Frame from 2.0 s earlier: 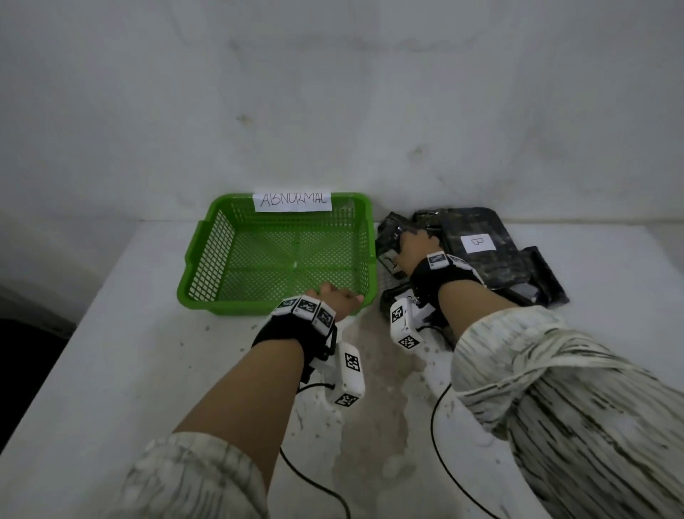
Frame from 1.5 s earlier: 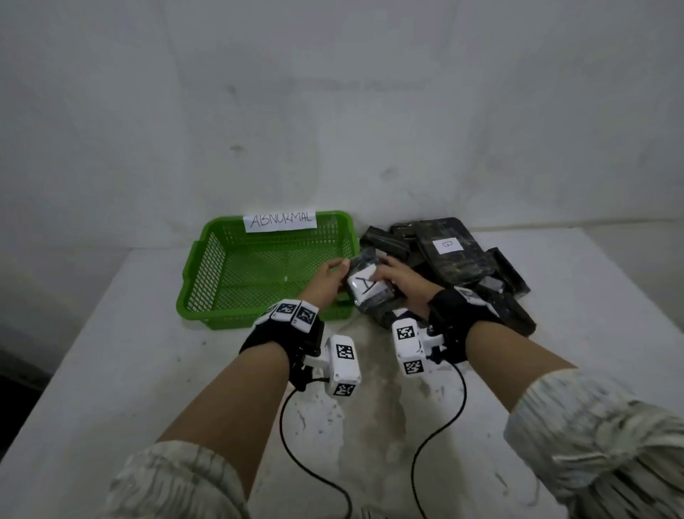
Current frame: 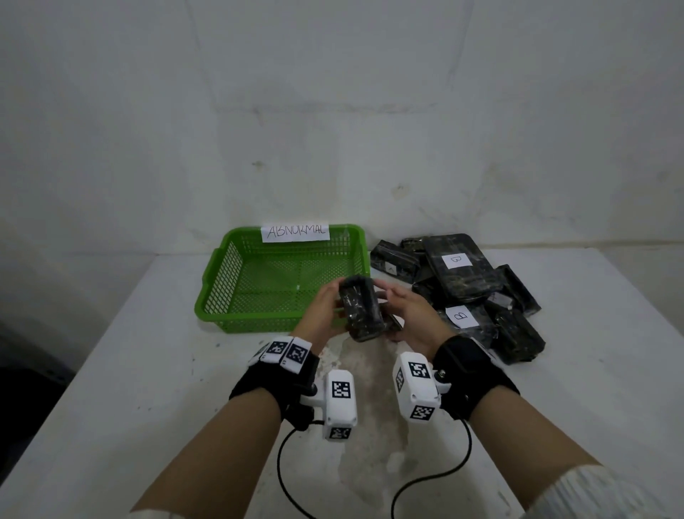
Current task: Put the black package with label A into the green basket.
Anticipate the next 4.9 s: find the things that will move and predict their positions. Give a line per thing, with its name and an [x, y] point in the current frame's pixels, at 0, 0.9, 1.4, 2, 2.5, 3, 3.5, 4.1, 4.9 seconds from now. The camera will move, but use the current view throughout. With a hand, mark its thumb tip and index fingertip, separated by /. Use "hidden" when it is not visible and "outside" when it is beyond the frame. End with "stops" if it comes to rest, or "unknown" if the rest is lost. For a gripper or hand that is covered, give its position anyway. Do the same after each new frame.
short black package with label A: [361, 308] [361, 310] [367, 304] [359, 311] [374, 318] [363, 310] [368, 311] [361, 310] [364, 315]
left hand: [343, 285]/[353, 282] [358, 295]/[357, 282] [360, 309]/[351, 290] [354, 296]/[349, 286] [364, 296]/[363, 294] [356, 299]/[353, 286] [365, 305]/[357, 284] [359, 311]/[344, 291] [357, 290]/[364, 297]
right hand: [384, 292]/[368, 282] [361, 308]/[363, 289] [363, 320]/[369, 286] [369, 298]/[369, 279] [374, 300]/[367, 293] [365, 305]/[366, 284] [366, 318]/[359, 289] [355, 311]/[371, 288] [368, 296]/[360, 292]

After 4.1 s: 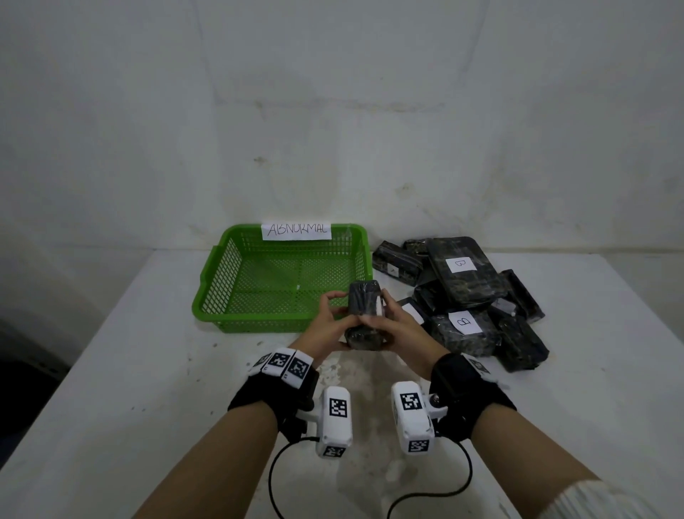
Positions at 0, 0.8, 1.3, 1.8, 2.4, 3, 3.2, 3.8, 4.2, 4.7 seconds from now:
left hand: [362, 316]/[348, 295] [361, 295]/[368, 301] [361, 307]/[350, 293] [354, 306]/[344, 295] [344, 284]/[359, 293] [360, 304]/[355, 294] [358, 303]/[351, 292] [340, 288]/[332, 284] [341, 289]/[352, 298] [340, 295]/[344, 293]
right hand: [358, 316]/[374, 291] [372, 301]/[364, 296] [364, 311]/[366, 289] [352, 330]/[362, 286] [367, 305]/[381, 284] [358, 315]/[364, 293] [356, 326]/[365, 290] [372, 300]/[377, 292] [369, 301]/[363, 307] [365, 305]/[358, 294]

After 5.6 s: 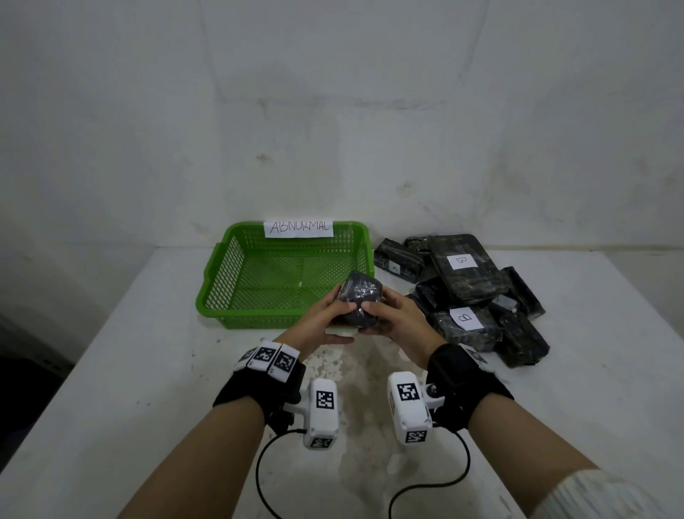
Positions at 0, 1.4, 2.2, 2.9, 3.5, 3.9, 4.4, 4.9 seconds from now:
short black package with label A: [359, 299] [359, 299] [294, 253] [274, 253] stops
long black package with label A: [399, 260] [399, 260] [399, 260] [399, 260] [399, 260] [398, 251] [398, 256] [405, 237]
green plastic basket labeled ABNORMAL: [287, 275] [287, 275] [287, 275] [309, 268] [304, 266] [301, 267] stops
left hand: [357, 306]/[354, 284] [328, 290]/[331, 286] [240, 247]/[230, 240] [243, 251]/[236, 243] [273, 248]/[256, 231] [366, 261]/[355, 250] [390, 273]/[379, 247] [392, 269]/[380, 249]
right hand: [361, 305]/[358, 287] [375, 290]/[382, 288] [303, 253]/[298, 255] [285, 249]/[290, 255] [316, 232]/[330, 233] [390, 248]/[396, 240] [400, 272]/[409, 246] [411, 237]/[421, 233]

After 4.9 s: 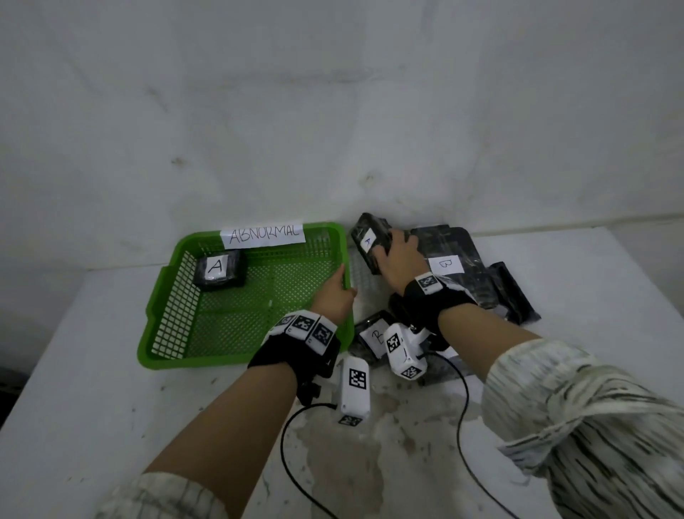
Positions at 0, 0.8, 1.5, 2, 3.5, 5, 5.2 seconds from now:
long black package with label A: [373, 242] [345, 280] [315, 301] [314, 317] [327, 315] [320, 331] [312, 322]
left hand: [356, 288]/[343, 260] [334, 271]/[320, 273] [313, 307]/[291, 268] [307, 314]/[297, 274] [314, 323]/[308, 294] [312, 307]/[315, 305] [306, 304]/[312, 298]
right hand: [378, 244]/[392, 234] [364, 262]/[360, 258] [310, 334]/[329, 308] [302, 325]/[309, 316] [322, 323]/[320, 309] [315, 306]/[320, 285] [310, 322]/[317, 288]

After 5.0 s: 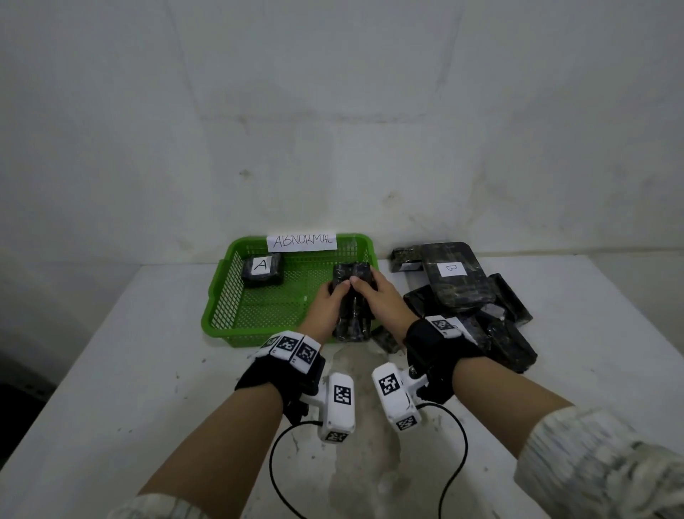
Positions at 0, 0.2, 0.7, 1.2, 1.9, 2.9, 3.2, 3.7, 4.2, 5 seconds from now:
long black package with label A: [353, 301] [346, 293] [350, 289] [355, 298] [355, 299] [352, 282] [336, 288] [355, 302] [359, 312] [349, 284]
left hand: [349, 278]/[349, 282] [344, 275]/[346, 276] [347, 295]/[349, 283] [342, 299]/[359, 297] [357, 288]/[352, 272] [340, 286]/[337, 261] [342, 279]/[316, 272] [349, 286]/[341, 284] [358, 294]/[349, 280] [346, 291]/[336, 270]
right hand: [351, 277]/[353, 266] [346, 291]/[350, 269] [345, 305]/[352, 270] [366, 263]/[359, 264] [355, 272]/[363, 260] [335, 304]/[361, 262] [363, 278]/[357, 268] [358, 275]/[358, 272] [358, 273]/[366, 278] [346, 305]/[354, 276]

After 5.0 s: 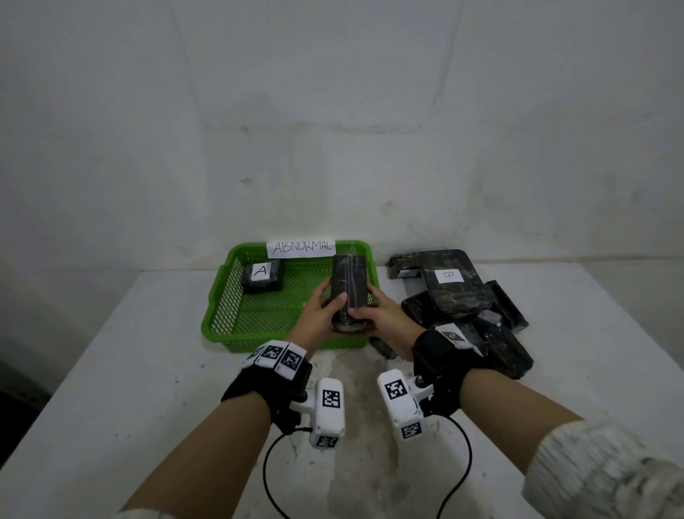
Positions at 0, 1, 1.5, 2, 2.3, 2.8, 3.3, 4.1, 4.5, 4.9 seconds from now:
long black package with label A: [349, 291] [352, 297] [343, 301] [351, 310] [350, 308] [336, 309] [345, 308] [344, 301] [326, 319] [320, 280]
left hand: [346, 297]/[336, 277] [343, 288]/[350, 288] [344, 296]/[345, 288] [353, 304]/[342, 306] [346, 299]/[345, 310] [319, 287]/[335, 296] [326, 290]/[341, 300] [315, 293]/[312, 291] [322, 287]/[319, 271] [291, 272]/[295, 271]
right hand: [346, 311]/[354, 282] [351, 292]/[348, 291] [354, 297]/[346, 303] [371, 270]/[358, 299] [358, 293]/[350, 284] [341, 310]/[337, 285] [337, 313]/[339, 283] [375, 293]/[361, 290] [337, 288]/[337, 312] [335, 271]/[341, 266]

